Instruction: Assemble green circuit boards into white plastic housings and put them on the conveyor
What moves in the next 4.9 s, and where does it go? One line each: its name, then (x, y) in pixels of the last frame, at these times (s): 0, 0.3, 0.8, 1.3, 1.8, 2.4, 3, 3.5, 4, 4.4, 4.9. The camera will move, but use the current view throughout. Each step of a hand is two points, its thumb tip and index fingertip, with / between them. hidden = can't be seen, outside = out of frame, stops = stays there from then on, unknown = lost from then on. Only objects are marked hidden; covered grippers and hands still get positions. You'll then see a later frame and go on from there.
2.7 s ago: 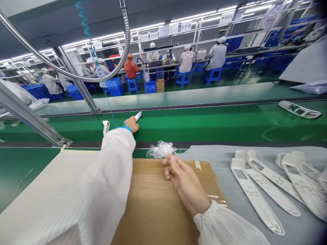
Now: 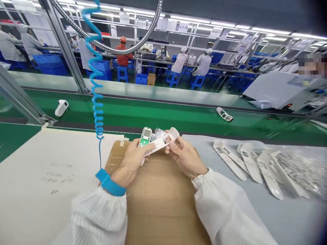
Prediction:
white thermometer housing with circuit board: (145, 140) (150, 132) (166, 142) (179, 152) (165, 145) (172, 146) (156, 142) (126, 111) (62, 108) stops
white plastic front cover: (159, 143) (163, 143) (167, 146) (179, 156) (165, 149) (172, 150) (155, 142) (127, 111) (62, 108) stops
left hand: (156, 144)/(150, 142) (148, 138)/(150, 135) (162, 149)/(161, 142) (174, 163)/(173, 154) (163, 150)/(161, 138) (162, 151)/(161, 151) (153, 139)/(152, 141) (129, 116)/(127, 116) (152, 137)/(145, 120) (194, 184)/(202, 167) (174, 161)/(177, 142)
right hand: (169, 138)/(164, 135) (173, 141)/(166, 137) (172, 142)/(168, 134) (187, 135)/(177, 142) (173, 138)/(161, 139) (181, 135)/(173, 139) (170, 141)/(167, 137) (184, 135)/(174, 135) (203, 135)/(178, 127) (204, 135)/(179, 126) (198, 136)/(170, 128)

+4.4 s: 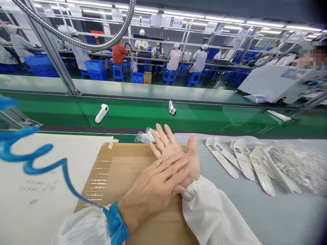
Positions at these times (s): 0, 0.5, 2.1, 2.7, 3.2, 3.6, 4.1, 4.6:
white thermometer housing with circuit board: (172, 108) (172, 108) (154, 115) (149, 145) (131, 137) (132, 137) (136, 137) (137, 137)
white plastic front cover: (228, 154) (228, 154) (228, 154) (228, 154) (228, 154) (226, 151) (183, 138) (148, 146)
left hand: (181, 186)/(190, 167) (162, 161)/(165, 142) (131, 146)/(137, 149) (146, 151)/(150, 149) (129, 141)/(132, 143) (136, 140)/(136, 144) (142, 138)/(140, 140) (136, 138)/(138, 144)
right hand: (192, 133)/(167, 124) (186, 135)/(157, 127) (162, 104)/(162, 102) (156, 141)/(157, 142) (155, 136)/(155, 137) (219, 142)/(213, 138) (197, 123)/(196, 126) (159, 144)/(157, 135)

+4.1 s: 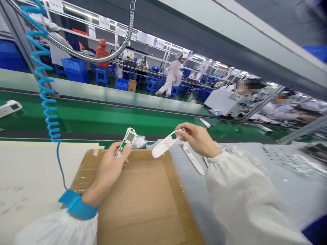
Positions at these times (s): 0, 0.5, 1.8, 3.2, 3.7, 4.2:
white thermometer housing with circuit board: (126, 143) (125, 143) (144, 150) (88, 120) (84, 117) (84, 117)
white plastic front cover: (167, 143) (137, 150) (144, 152) (88, 120) (84, 118) (84, 118)
white plastic front cover: hidden (230, 167) (230, 167) (230, 167) (230, 167) (232, 160)
left hand: (132, 143)/(128, 146) (125, 143)/(126, 149) (142, 158)/(138, 150) (91, 125)/(90, 123) unknown
right hand: (177, 131)/(176, 133) (147, 148)/(145, 141) (155, 138)/(147, 144) (160, 139)/(146, 138) (159, 137)/(151, 139) (232, 163)/(232, 161)

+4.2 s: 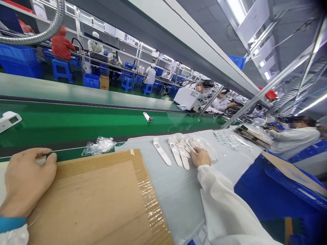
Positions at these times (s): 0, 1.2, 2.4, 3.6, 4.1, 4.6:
white thermometer housing with circuit board: (148, 117) (148, 117) (107, 117) outside hidden hidden
white plastic front cover: (192, 147) (167, 152) hidden hidden hidden hidden
left hand: (52, 153)/(49, 154) (51, 156)/(51, 154) (66, 161)/(69, 161) (69, 156)/(75, 159) (71, 148)/(74, 147) (82, 153)/(81, 149)
right hand: (191, 150)/(191, 148) (182, 149)/(185, 151) (125, 120)/(122, 119) (101, 144)/(98, 150) (150, 139)/(142, 137) unknown

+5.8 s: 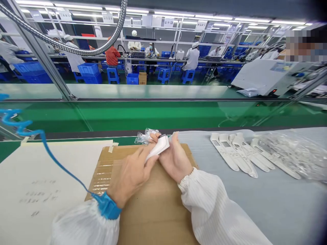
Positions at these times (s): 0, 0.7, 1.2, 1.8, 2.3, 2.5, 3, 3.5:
white thermometer housing with circuit board: (158, 148) (132, 152) (149, 146) (145, 146) (111, 116) (111, 114) (106, 117) (106, 117)
white plastic front cover: (159, 151) (139, 155) (153, 149) (144, 146) (111, 116) (112, 114) (107, 118) (107, 118)
left hand: (155, 156)/(157, 144) (155, 152)/(155, 140) (151, 152)/(150, 151) (142, 143)/(147, 161) (113, 125)/(114, 122) (112, 122)/(110, 117) (130, 147)/(128, 144) (131, 144)/(128, 145)
right hand: (171, 131)/(157, 136) (154, 141)/(146, 144) (169, 133)/(163, 138) (165, 136)/(152, 139) (154, 146)/(155, 137) (155, 145)/(157, 136) (153, 149)/(155, 140) (197, 141)/(195, 139)

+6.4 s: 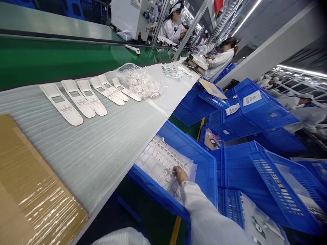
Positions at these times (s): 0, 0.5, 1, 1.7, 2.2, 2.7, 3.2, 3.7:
bunch of white plastic covers: (168, 176) (166, 154) (161, 95) (36, 100) (33, 108) (59, 113) stops

